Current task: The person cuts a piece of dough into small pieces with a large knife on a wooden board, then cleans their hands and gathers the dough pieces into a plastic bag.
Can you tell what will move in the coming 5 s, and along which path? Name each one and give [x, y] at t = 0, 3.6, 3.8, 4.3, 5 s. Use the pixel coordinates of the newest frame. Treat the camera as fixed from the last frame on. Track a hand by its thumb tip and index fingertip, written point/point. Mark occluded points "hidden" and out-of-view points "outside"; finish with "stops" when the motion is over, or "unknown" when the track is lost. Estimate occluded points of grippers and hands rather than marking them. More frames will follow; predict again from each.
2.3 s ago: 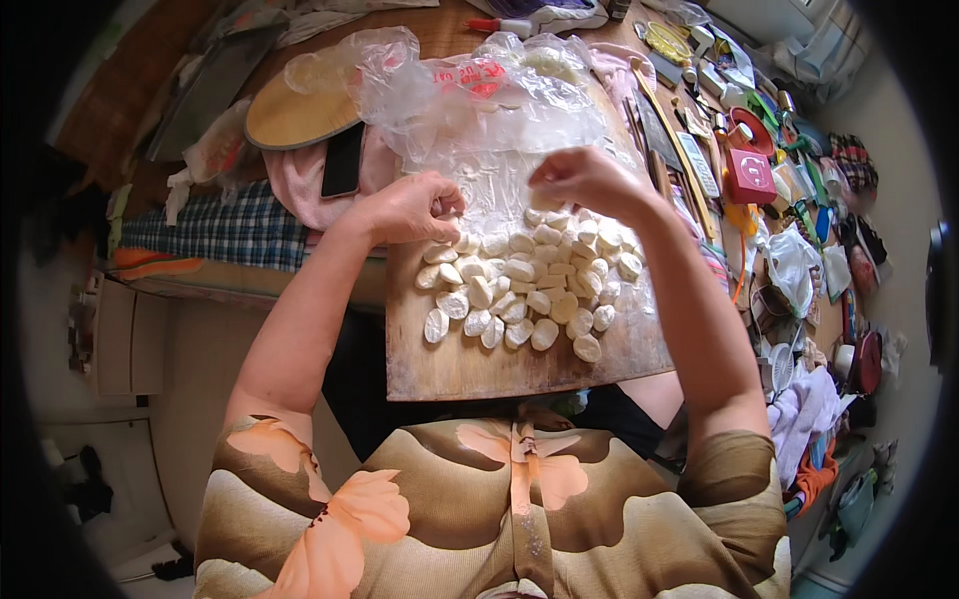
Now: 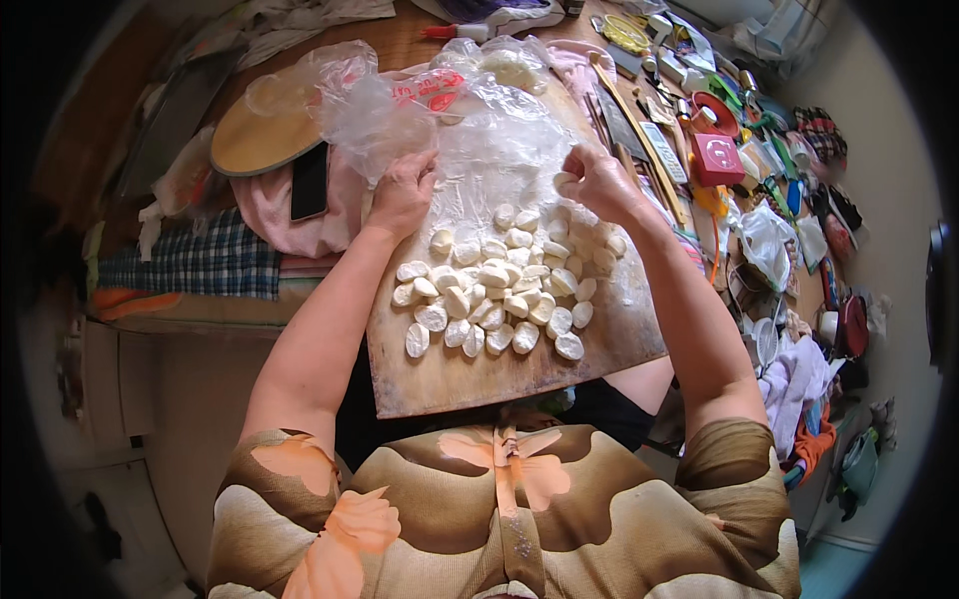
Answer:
small white dough piece: [566, 183] [483, 129] stops
small white dough piece: hidden [574, 193] [564, 191] [563, 195] [560, 165]
right hand: [554, 186]/[559, 177] [579, 202]/[572, 183] [578, 204]/[562, 181] [565, 204]/[565, 189] [536, 168]/[555, 155]

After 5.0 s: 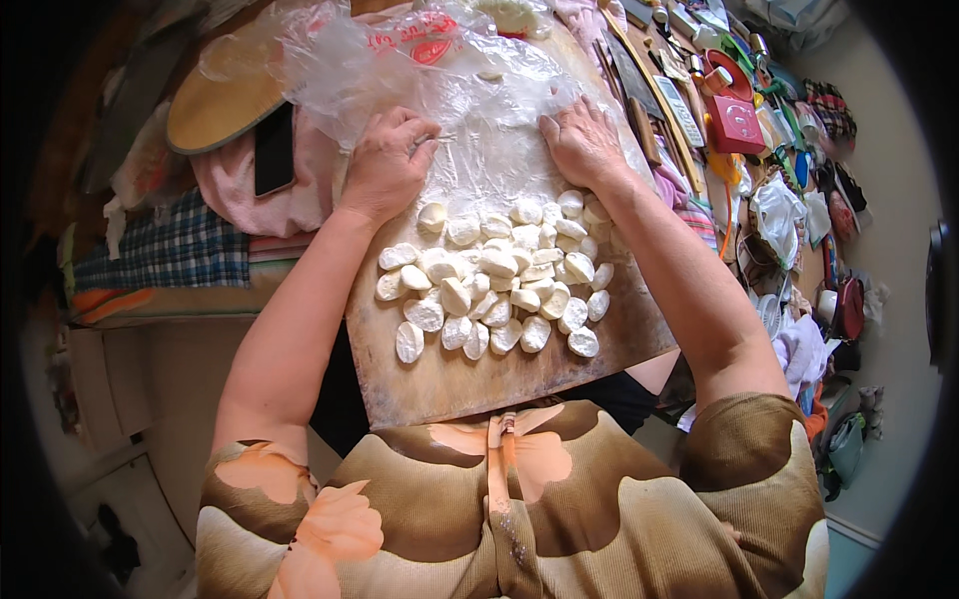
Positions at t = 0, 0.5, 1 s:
small white dough piece: [571, 117] [568, 94] [504, 112]
right hand: [541, 119]/[562, 104] [566, 95]/[579, 82] [486, 122]/[499, 102]

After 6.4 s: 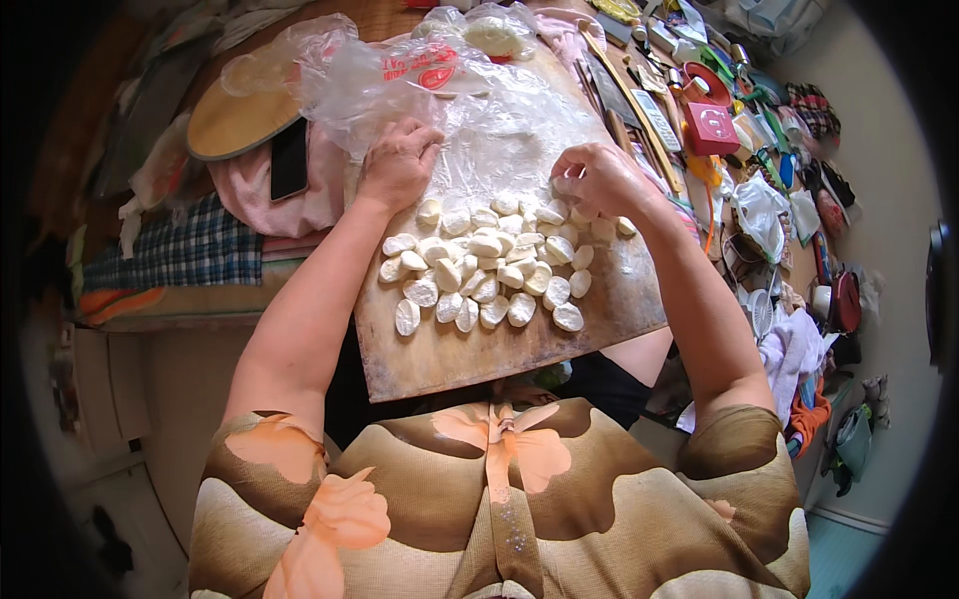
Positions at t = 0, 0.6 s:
right hand: [562, 188]/[559, 179] [533, 133]/[559, 113]

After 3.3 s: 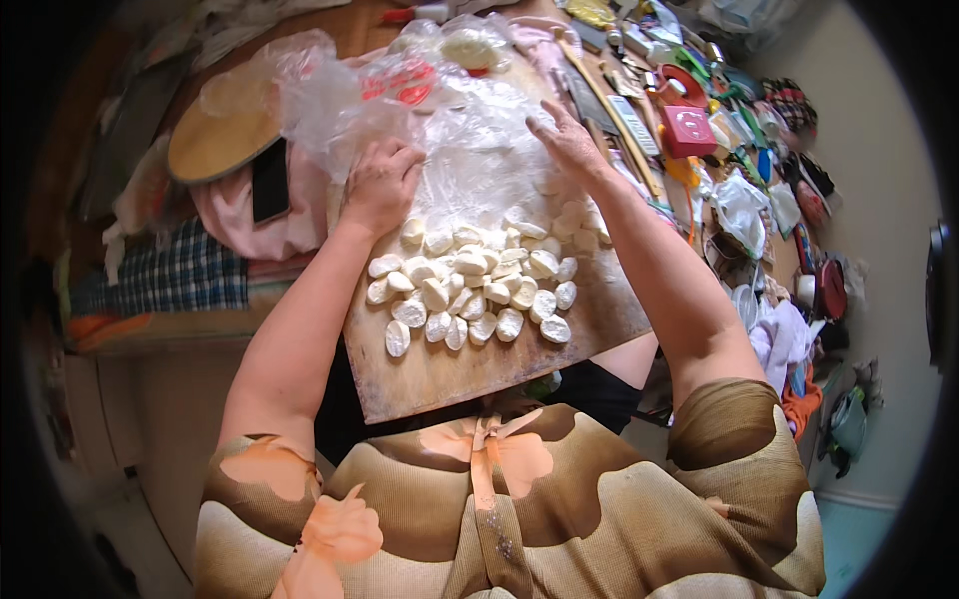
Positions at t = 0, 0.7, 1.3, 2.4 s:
left hand: [416, 164]/[420, 155] [389, 178]/[391, 171] [386, 178]/[389, 171] [393, 180]/[397, 171]
right hand: [522, 121]/[540, 108] [453, 127]/[455, 115] [509, 186]/[512, 177] [498, 104]/[514, 89]

